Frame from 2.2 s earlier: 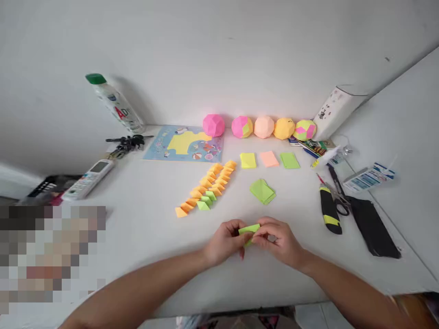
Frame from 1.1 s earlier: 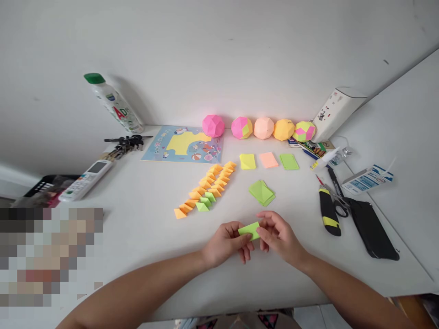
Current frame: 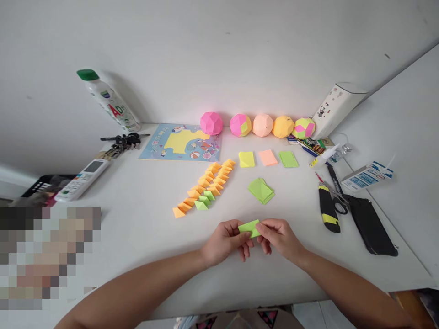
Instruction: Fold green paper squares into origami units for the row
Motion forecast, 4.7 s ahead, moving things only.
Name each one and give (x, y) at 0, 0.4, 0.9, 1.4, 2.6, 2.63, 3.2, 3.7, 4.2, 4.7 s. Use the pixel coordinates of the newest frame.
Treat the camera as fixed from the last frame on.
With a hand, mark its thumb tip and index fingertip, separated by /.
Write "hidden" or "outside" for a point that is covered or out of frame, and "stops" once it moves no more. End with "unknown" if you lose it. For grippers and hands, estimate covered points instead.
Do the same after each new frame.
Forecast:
right hand: (257, 225)/(262, 241) (255, 230)/(263, 244) (254, 233)/(259, 243) (253, 233)/(259, 243) (254, 232)/(266, 247) (255, 232)/(266, 247) (262, 224)/(273, 241) (252, 237)/(256, 246) (269, 224)/(268, 227) (256, 239)/(251, 239)

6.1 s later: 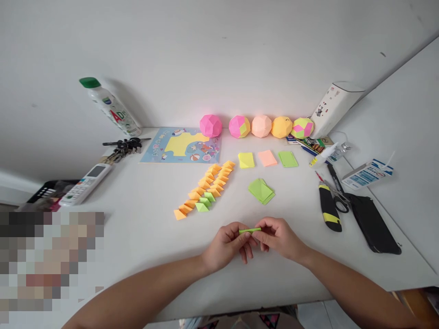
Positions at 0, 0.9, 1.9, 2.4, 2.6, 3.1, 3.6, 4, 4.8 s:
left hand: (251, 232)/(251, 238) (251, 233)/(252, 235) (248, 227)/(249, 235) (251, 228)/(254, 235) (250, 228)/(252, 236) (251, 230)/(253, 238) (251, 230)/(255, 239) (251, 234)/(257, 246) (255, 236)/(251, 248)
right hand: (253, 233)/(257, 237) (259, 231)/(255, 231) (264, 229)/(255, 234) (261, 232)/(255, 238) (260, 229)/(258, 233) (255, 238)/(253, 228) (257, 233)/(259, 236) (254, 236)/(259, 238) (254, 234)/(261, 244)

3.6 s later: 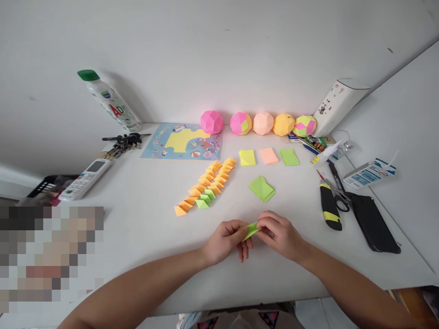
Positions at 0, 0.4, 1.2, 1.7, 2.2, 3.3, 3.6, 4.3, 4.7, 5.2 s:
left hand: (251, 227)/(255, 236) (252, 231)/(257, 243) (256, 233)/(252, 245) (255, 232)/(252, 251) (250, 227)/(252, 239) (251, 227)/(260, 225) (252, 229)/(261, 219) (258, 234)/(255, 236) (247, 221)/(261, 232) (255, 235)/(254, 233)
right hand: (258, 230)/(259, 233) (254, 233)/(259, 235) (255, 232)/(261, 241) (256, 229)/(256, 237) (257, 233)/(254, 225) (255, 231)/(256, 224) (255, 228)/(255, 222) (254, 230)/(261, 230) (259, 227)/(254, 230) (259, 226)/(253, 224)

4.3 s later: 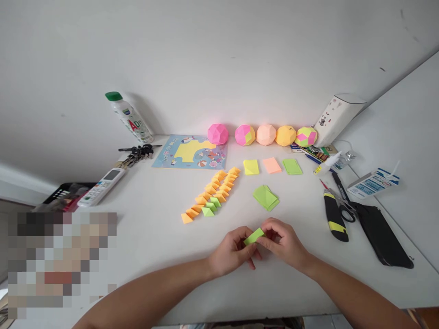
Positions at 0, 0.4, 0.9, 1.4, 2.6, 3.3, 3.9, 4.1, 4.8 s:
left hand: (261, 243)/(259, 245) (251, 230)/(265, 241) (259, 244)/(258, 242) (255, 237)/(248, 239) (251, 236)/(251, 229) (253, 244)/(261, 226) (254, 246)/(262, 231) (255, 244)/(264, 236) (256, 242)/(263, 243)
right hand: (258, 239)/(265, 239) (262, 236)/(258, 238) (263, 235)/(257, 233) (263, 232)/(270, 243) (259, 244)/(271, 248) (260, 240)/(267, 248) (260, 239)/(264, 249) (261, 239)/(262, 242) (261, 238)/(259, 239)

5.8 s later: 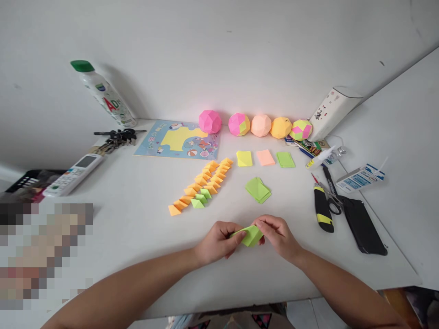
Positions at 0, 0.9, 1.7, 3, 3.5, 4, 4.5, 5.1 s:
left hand: (246, 232)/(247, 246) (246, 231)/(246, 232) (244, 228)/(239, 234) (248, 230)/(242, 234) (248, 230)/(241, 234) (243, 222)/(236, 226) (239, 216)/(235, 222) (244, 226)/(240, 217)
right hand: (258, 222)/(253, 232) (252, 233)/(244, 227) (251, 234)/(245, 235) (248, 234)/(244, 237) (248, 234)/(247, 238) (256, 225)/(258, 231) (252, 227)/(253, 232) (254, 225)/(250, 224)

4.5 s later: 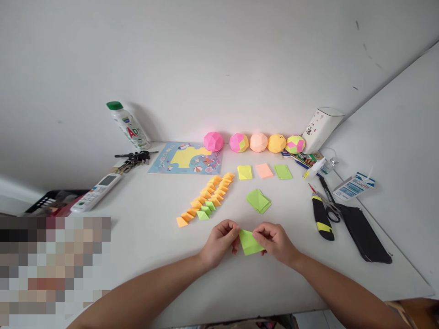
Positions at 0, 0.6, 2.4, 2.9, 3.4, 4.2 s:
left hand: (241, 225)/(237, 232) (245, 234)/(242, 227) unknown
right hand: (253, 235)/(254, 241) (254, 233)/(252, 233) (249, 240)/(248, 231) (248, 240)/(253, 239) (249, 239)/(249, 243) (251, 238)/(257, 244)

